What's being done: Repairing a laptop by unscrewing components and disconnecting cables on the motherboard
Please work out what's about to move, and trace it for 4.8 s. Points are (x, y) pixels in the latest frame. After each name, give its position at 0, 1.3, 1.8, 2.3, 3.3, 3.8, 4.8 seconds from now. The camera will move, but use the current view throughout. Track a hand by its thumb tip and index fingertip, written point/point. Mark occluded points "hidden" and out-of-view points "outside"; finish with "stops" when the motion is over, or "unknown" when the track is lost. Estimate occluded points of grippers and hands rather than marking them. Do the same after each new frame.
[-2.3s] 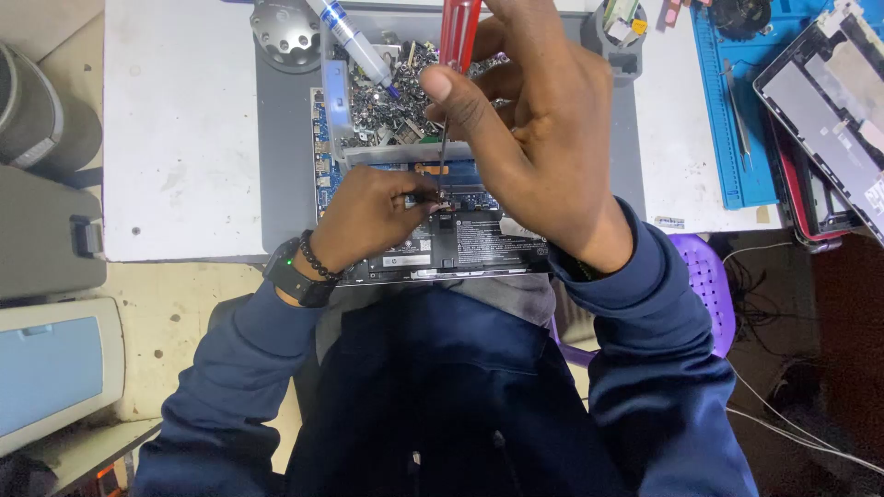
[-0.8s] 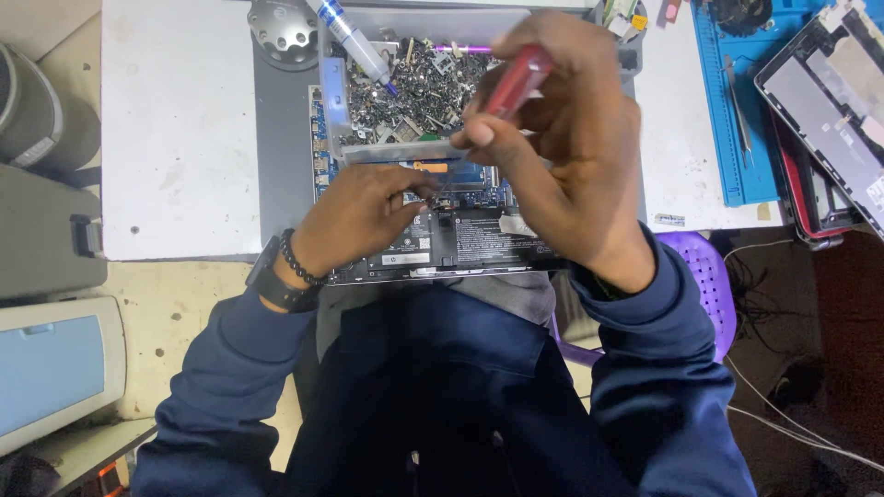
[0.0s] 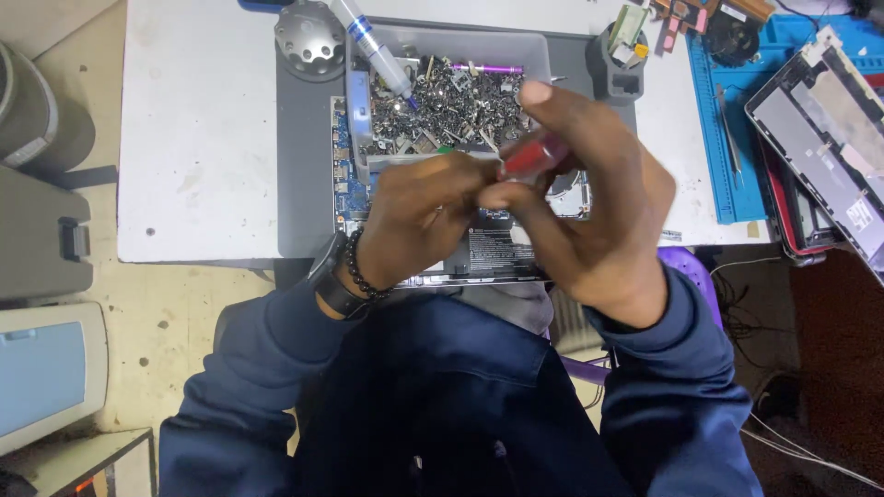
red-handled screwdriver: (511, 168) (562, 127) (493, 192) (497, 159) (628, 102) (712, 127) (779, 137)
left hand: (483, 185)/(497, 182) (510, 181)/(536, 141) (487, 166)/(494, 214) (494, 175)/(466, 211) (432, 214)/(435, 207) (417, 220)/(413, 233) (448, 225)/(440, 213)
right hand: (482, 179)/(541, 106) (526, 152)/(580, 117) (536, 138)/(522, 210) (473, 170)/(518, 126) (682, 86)/(724, 27) (797, 116)/(860, 59) (856, 126)/outside

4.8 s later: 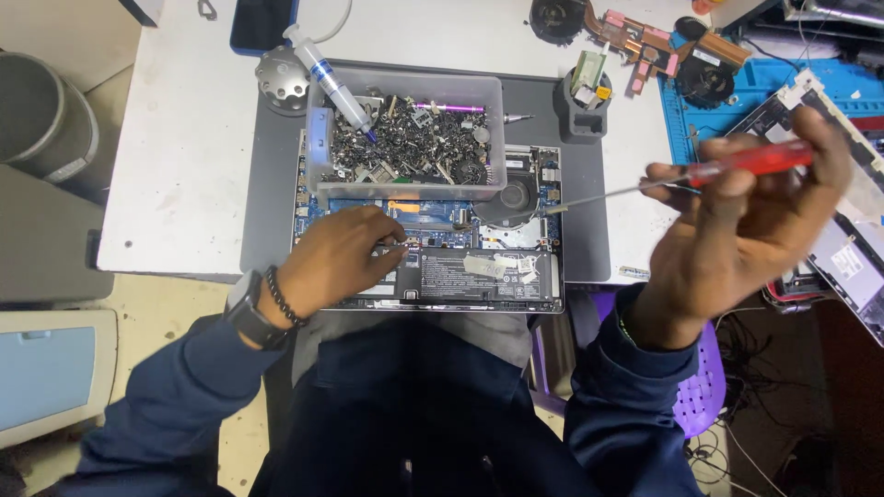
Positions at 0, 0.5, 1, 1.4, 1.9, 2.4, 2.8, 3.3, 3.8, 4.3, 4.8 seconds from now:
red-handled screwdriver: (677, 178) (516, 230) (499, 240) (480, 248) (427, 244) (425, 242) (425, 244) (422, 243) (424, 245) stops
left hand: (401, 252)/(397, 241) (374, 256)/(369, 222) (353, 244)/(360, 240) (343, 235)/(349, 237) (301, 225)/(310, 236) (297, 227)/(307, 233) (297, 231)/(308, 236) (302, 229)/(308, 231) (303, 233)/(309, 230) (302, 229)/(308, 229) (305, 228)/(303, 213)
right hand: (745, 169)/(808, 128) (588, 230)/(601, 219) (566, 239)/(577, 234) (551, 246)/(558, 238) (482, 257)/(492, 248) (476, 254)/(480, 250) (478, 252)/(479, 258) (481, 251)/(480, 259) (479, 251)/(480, 263) (483, 250)/(482, 262) (497, 250)/(486, 233)

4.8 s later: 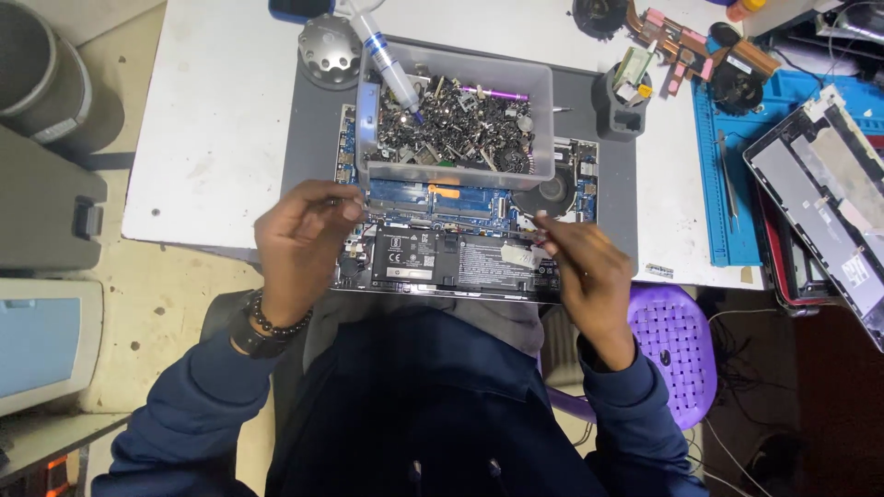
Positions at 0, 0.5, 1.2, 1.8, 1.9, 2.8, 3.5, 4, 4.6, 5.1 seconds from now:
red-handled screwdriver: (477, 228) (445, 237) (438, 235) (440, 252) (444, 259) (471, 316) (546, 289) (577, 254) (563, 249) (557, 247)
left hand: (357, 206)/(357, 191) (432, 241)/(438, 214) (426, 238)/(430, 230) (423, 249)/(426, 247) (429, 263)/(435, 260) (478, 330)/(479, 317) (468, 280)/(468, 272) (512, 135)/(500, 138) (506, 134)/(510, 130) (505, 123)/(481, 118)
right hand: (545, 240)/(536, 223) (511, 272)/(507, 256) (506, 270)/(504, 256) (501, 275)/(508, 265) (496, 280)/(501, 271) (486, 334)/(477, 327) (541, 280)/(540, 278) (573, 255)/(574, 255) (565, 260)/(564, 261) (566, 253)/(550, 260)

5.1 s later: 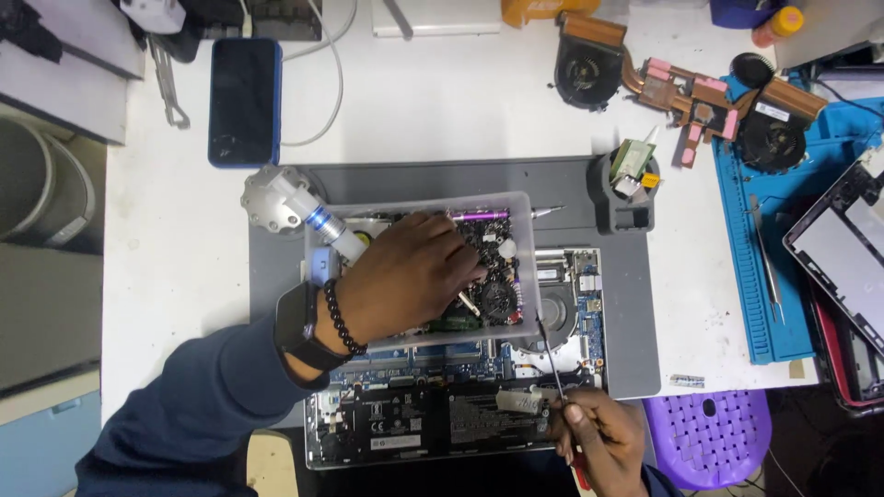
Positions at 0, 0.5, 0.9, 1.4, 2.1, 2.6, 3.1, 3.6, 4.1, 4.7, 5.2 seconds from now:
red-handled screwdriver: (561, 395) (560, 407) (560, 405) (563, 398) (558, 414) (569, 443) (568, 440) (577, 423) (594, 439) (670, 422) (681, 383)
left hand: (482, 273)/(453, 273) (481, 273)/(486, 264) (462, 271)/(449, 264) (409, 277)/(436, 278) (497, 8)/outside outside outside (326, 276)/(317, 262) (432, 290)/(439, 266) (396, 282)/(453, 277) (399, 269)/(430, 278)
right hand: (571, 407)/(554, 409) (569, 415)/(551, 415) (568, 416)/(552, 413) (573, 411)/(555, 412) (576, 438)/(557, 431) (582, 454)/(562, 451) (580, 459)/(558, 441) (577, 431)/(566, 422) (609, 409)/(598, 391) (606, 393)/(605, 357) (670, 381)/(645, 383)

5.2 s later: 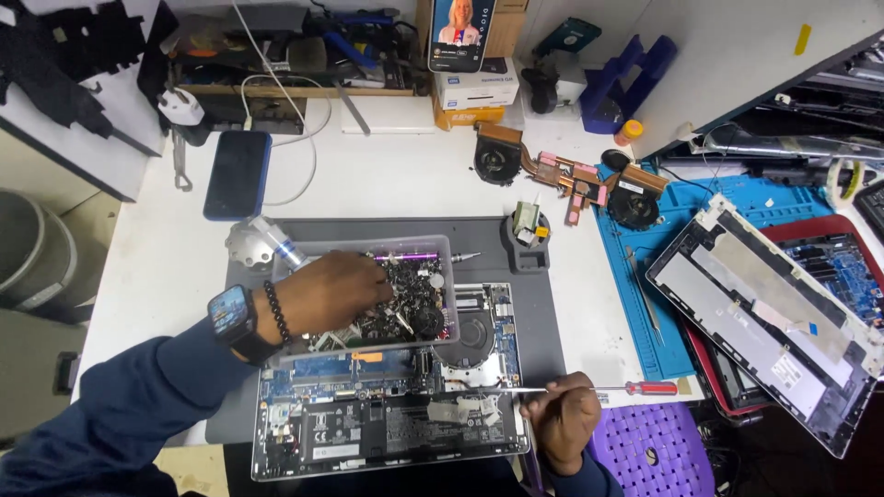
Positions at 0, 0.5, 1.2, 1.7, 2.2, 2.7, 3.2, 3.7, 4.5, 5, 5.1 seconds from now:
red-handled screwdriver: (580, 389) (573, 366) (569, 364) (569, 368) (573, 363) stops
left hand: (349, 298)/(375, 306) (364, 306)/(381, 304) (352, 290)/(372, 296) (347, 294)/(377, 288) (363, 313)/(362, 303) (364, 303)/(368, 302) (362, 310)/(381, 316) (362, 303)/(394, 301) (373, 288)/(397, 280) (350, 296)/(380, 295) (359, 295)/(381, 296)
right hand: (571, 388)/(554, 393) (572, 370)/(546, 377) stops

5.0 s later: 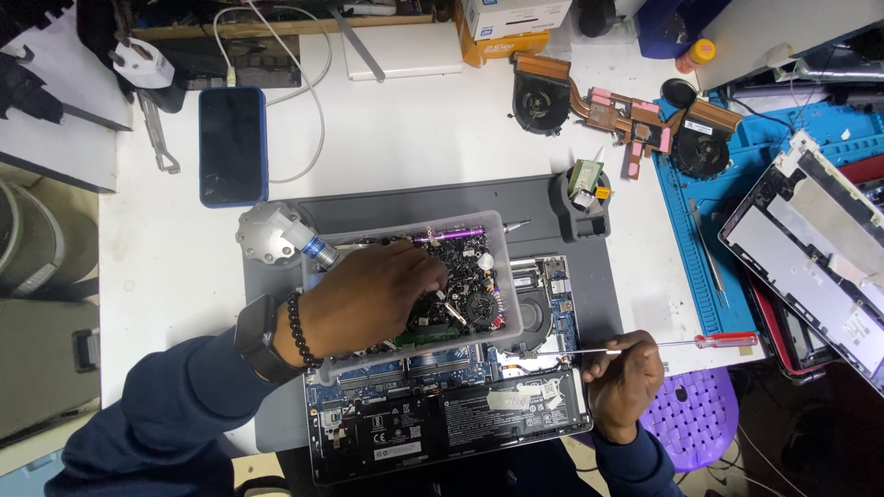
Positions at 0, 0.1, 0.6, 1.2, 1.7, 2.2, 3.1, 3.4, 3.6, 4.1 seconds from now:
left hand: (396, 291)/(432, 288) (408, 291)/(435, 291) (435, 301)/(415, 300) (406, 289)/(410, 297) (413, 312)/(442, 305) (430, 261)/(452, 245) (414, 256)/(435, 248) (403, 263)/(443, 248) (430, 264)/(445, 253) (415, 260)/(422, 230)
right hand: (646, 347)/(615, 352) (647, 349)/(614, 352) (646, 348)/(613, 351) (646, 349)/(610, 351) (647, 348)/(613, 352) (652, 349)/(616, 352) (667, 344)/(634, 339) stops

